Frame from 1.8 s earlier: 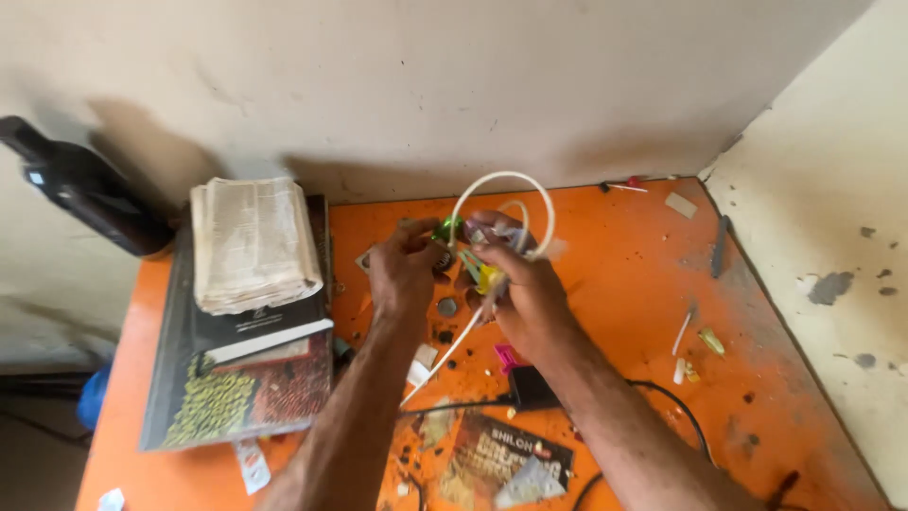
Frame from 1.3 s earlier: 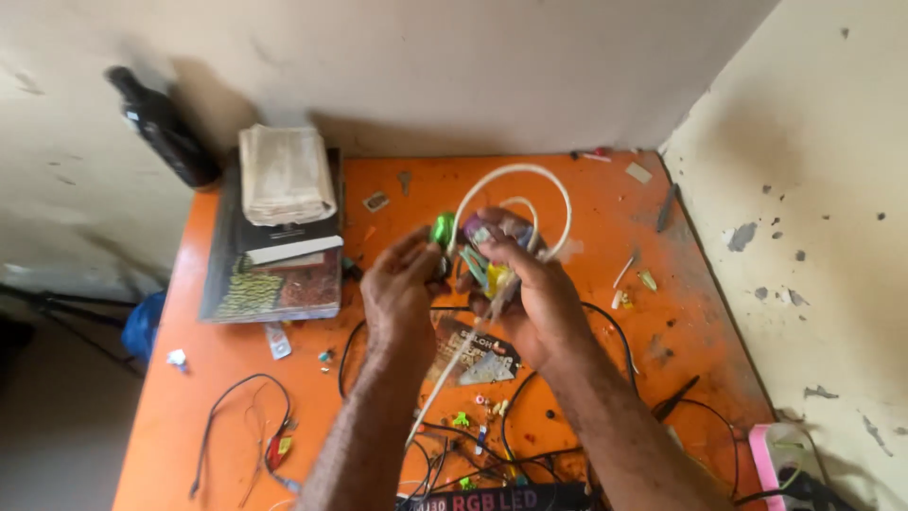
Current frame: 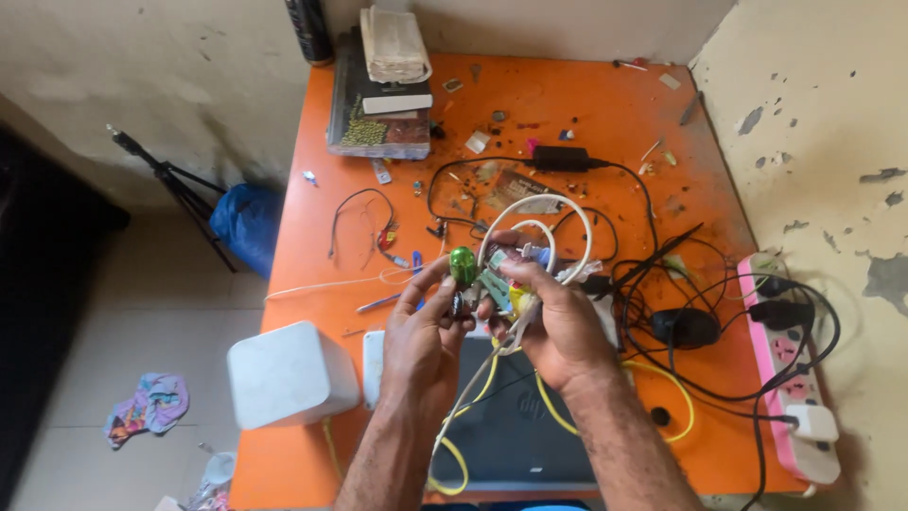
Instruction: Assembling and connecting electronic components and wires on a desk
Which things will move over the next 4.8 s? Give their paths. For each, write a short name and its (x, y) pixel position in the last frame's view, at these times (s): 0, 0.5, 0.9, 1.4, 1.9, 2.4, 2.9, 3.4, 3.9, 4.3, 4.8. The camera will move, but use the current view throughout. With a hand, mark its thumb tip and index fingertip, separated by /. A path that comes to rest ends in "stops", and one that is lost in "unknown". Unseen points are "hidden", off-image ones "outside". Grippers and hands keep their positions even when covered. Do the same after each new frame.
bundle of white cable, pegs and scraps: (522, 273) (492, 319) (441, 345) (325, 396) (224, 508) outside outside outside outside outside outside
shiny green bulb-shaped object: (463, 265) (373, 394) outside outside outside outside outside outside outside outside outside
left hand: (444, 282)/(446, 262) (344, 421)/(358, 385) outside/(234, 499) outside outside outside outside outside outside outside outside
right hand: (511, 265)/(497, 242) (411, 428)/(397, 387) outside outside outside outside outside outside outside outside outside

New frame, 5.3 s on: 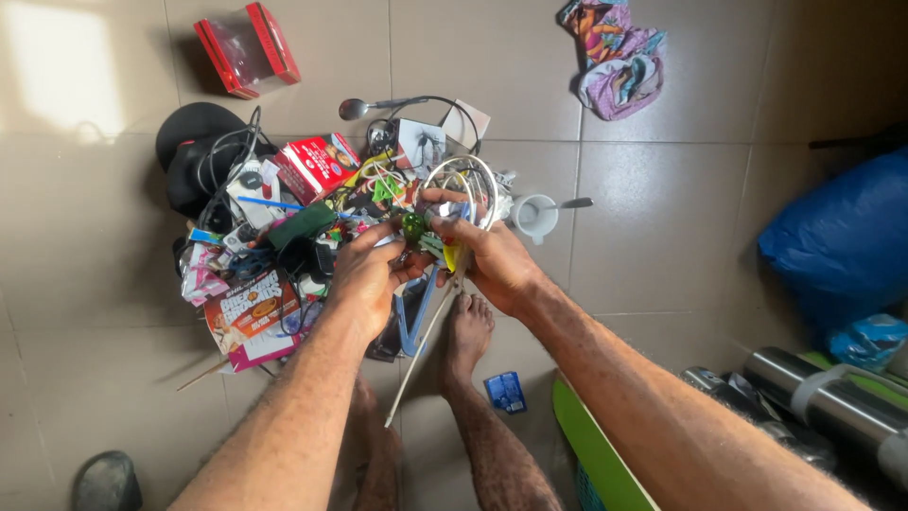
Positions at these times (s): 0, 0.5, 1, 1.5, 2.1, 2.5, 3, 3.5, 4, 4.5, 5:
bundle of white cable, pegs and scraps: (454, 227) (439, 237) (434, 245) (446, 241) (446, 241) (446, 241) hidden hidden hidden hidden hidden
left hand: (403, 237)/(410, 220) (392, 234)/(403, 222) (404, 238)/(403, 226) (384, 266)/(383, 253) (422, 393)/(423, 339) outside unknown
right hand: (440, 223)/(424, 198) (412, 228)/(404, 224) (426, 235)/(433, 219) (476, 240)/(473, 221) (608, 371)/(571, 314) outside unknown

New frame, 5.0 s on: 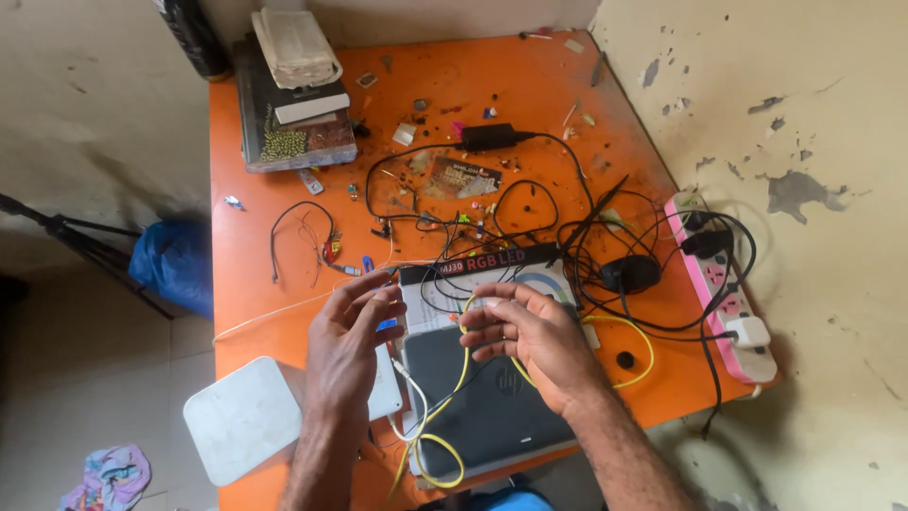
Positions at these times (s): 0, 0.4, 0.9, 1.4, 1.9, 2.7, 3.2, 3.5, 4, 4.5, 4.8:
thin black cable: (475, 267) (475, 267) (475, 267) (475, 267) (476, 230) (465, 186) (486, 215) (482, 234) (462, 197) (462, 224) (515, 205)
left hand: (382, 289)/(388, 275) (377, 272)/(384, 261) (436, 236)/(436, 229) (448, 208)/(436, 210) (461, 201)/(453, 205) (432, 111)/(450, 95) (406, 187)/(460, 183) (476, 205)/(474, 199) (439, 162)/(415, 138) (429, 183)/(409, 160) (459, 192)/(452, 178)
right hand: (494, 301)/(479, 294) (532, 284)/(516, 279) (522, 239)/(510, 238) (499, 218)/(491, 219) (497, 225)/(488, 226) (475, 244)/(465, 244) (515, 166)/(495, 150) (494, 216)/(474, 197) (553, 219)/(519, 225) (564, 208)/(551, 206) (586, 156)/(563, 158)

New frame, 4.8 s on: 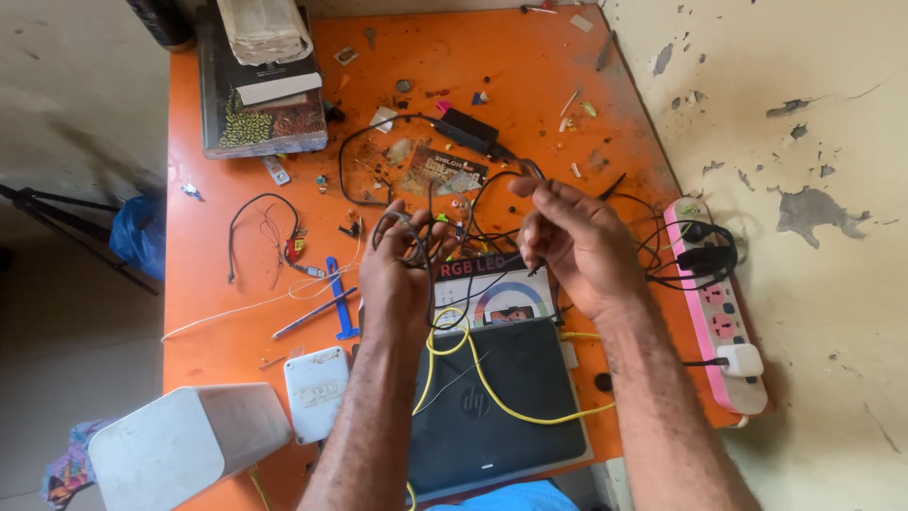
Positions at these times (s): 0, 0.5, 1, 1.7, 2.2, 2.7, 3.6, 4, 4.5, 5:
thin black cable: (461, 248) (485, 283) (492, 285) (463, 259) (497, 243) (513, 271) (501, 282) (504, 257) (486, 229) (551, 173)
black computer mouse: (611, 269) (611, 269) (611, 269) (611, 269) (611, 269) (611, 269) (611, 269) (611, 269) (611, 269) (595, 238)
left hand: (402, 225)/(399, 205) (487, 238)/(468, 260) (500, 263)/(496, 288) (414, 232)/(427, 234) (481, 212)/(483, 160) (507, 238)/(513, 214) (474, 269)/(486, 274) (440, 237)/(447, 243) (401, 184)/(404, 158) (420, 181)/(420, 152)
right hand: (543, 199)/(517, 197) (483, 292)/(466, 292) (534, 259)/(519, 256) (544, 258)/(532, 275) (495, 318)/(480, 318) (505, 318)/(498, 335) (528, 284)/(516, 305) (545, 268)/(536, 275) (552, 271)/(548, 272) (670, 182)/(648, 194)

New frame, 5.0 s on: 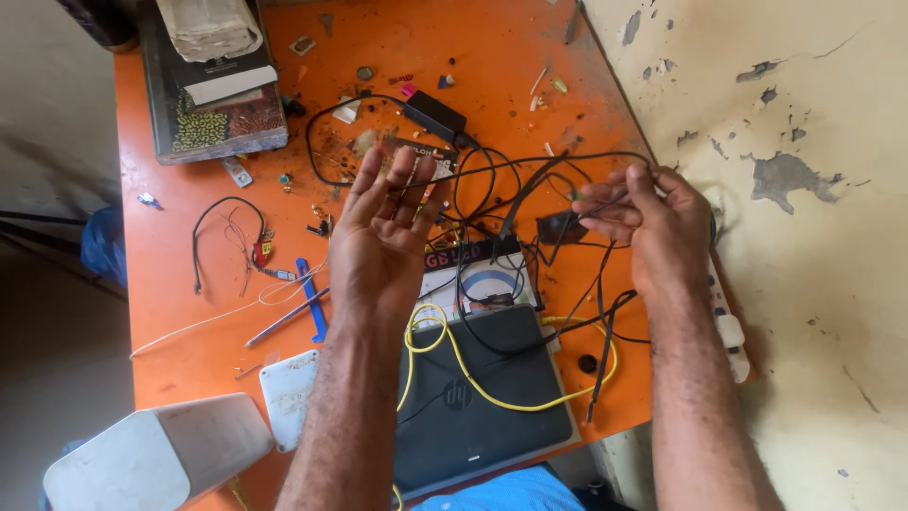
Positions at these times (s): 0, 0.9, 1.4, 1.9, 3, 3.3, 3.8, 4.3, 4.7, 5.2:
thin black cable: (518, 162) (547, 147) (507, 232) (503, 218) (473, 200) (445, 230) (430, 224) (494, 100) (503, 166) (463, 237)
black computer mouse: (562, 229) (498, 267) (461, 266) (396, 237) (441, 291) (405, 272) (314, 241) (360, 247) (442, 288) (402, 260)
left hand: (376, 180)/(377, 148) (527, 279)/(507, 253) (481, 285)/(459, 256) (419, 234)/(397, 214) (447, 255)/(450, 237) (402, 231)/(413, 225) (272, 199)/(282, 166) (338, 210)/(351, 204) (450, 249)/(467, 238) (387, 218)/(399, 193)
right hand: (636, 166)/(616, 179) (577, 192)/(549, 201) (513, 255)/(515, 268) (590, 200)/(596, 180) (511, 160)/(475, 164) (490, 210)/(461, 227) (476, 264)/(475, 263) (513, 166)/(498, 185) (516, 146)/(484, 156) (506, 229)/(482, 233)

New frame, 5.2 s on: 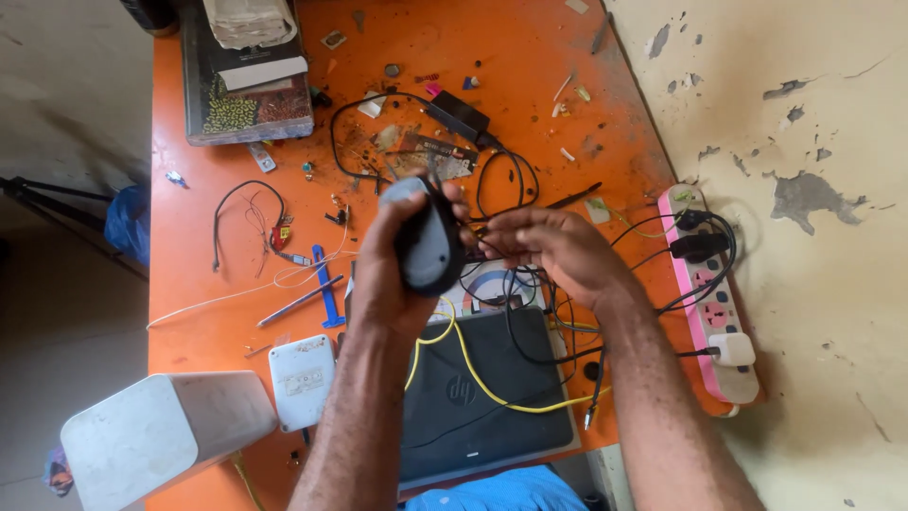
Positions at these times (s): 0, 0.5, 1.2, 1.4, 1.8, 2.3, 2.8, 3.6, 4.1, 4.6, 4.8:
thin black cable: (482, 227) (458, 212) (537, 108) (507, 110) (479, 217) (431, 213) (513, 147) (523, 144) (482, 193) (456, 218) (463, 218)
black computer mouse: (426, 238) (349, 213) (465, 255) (485, 272) (433, 255) (318, 219) (411, 243) (460, 257) (463, 257) (411, 249) (399, 248)
left hand: (413, 199)/(425, 176) (306, 177)/(321, 157) (472, 222)/(462, 196) (484, 230)/(502, 227) (429, 213)/(435, 189) (260, 182)/(265, 149) (409, 200)/(397, 175) (467, 205)/(469, 208) (467, 206)/(470, 198) (396, 193)/(398, 175) (380, 195)/(387, 172)
right hand: (525, 222)/(500, 224) (515, 232)/(510, 243) (581, 101)/(520, 126) (560, 116)/(502, 123) (501, 202)/(482, 202) (490, 258)/(487, 270) (539, 165)/(522, 181) (543, 175)/(533, 170) (498, 202)/(504, 183) (496, 257)/(498, 252) (524, 240)/(523, 225)

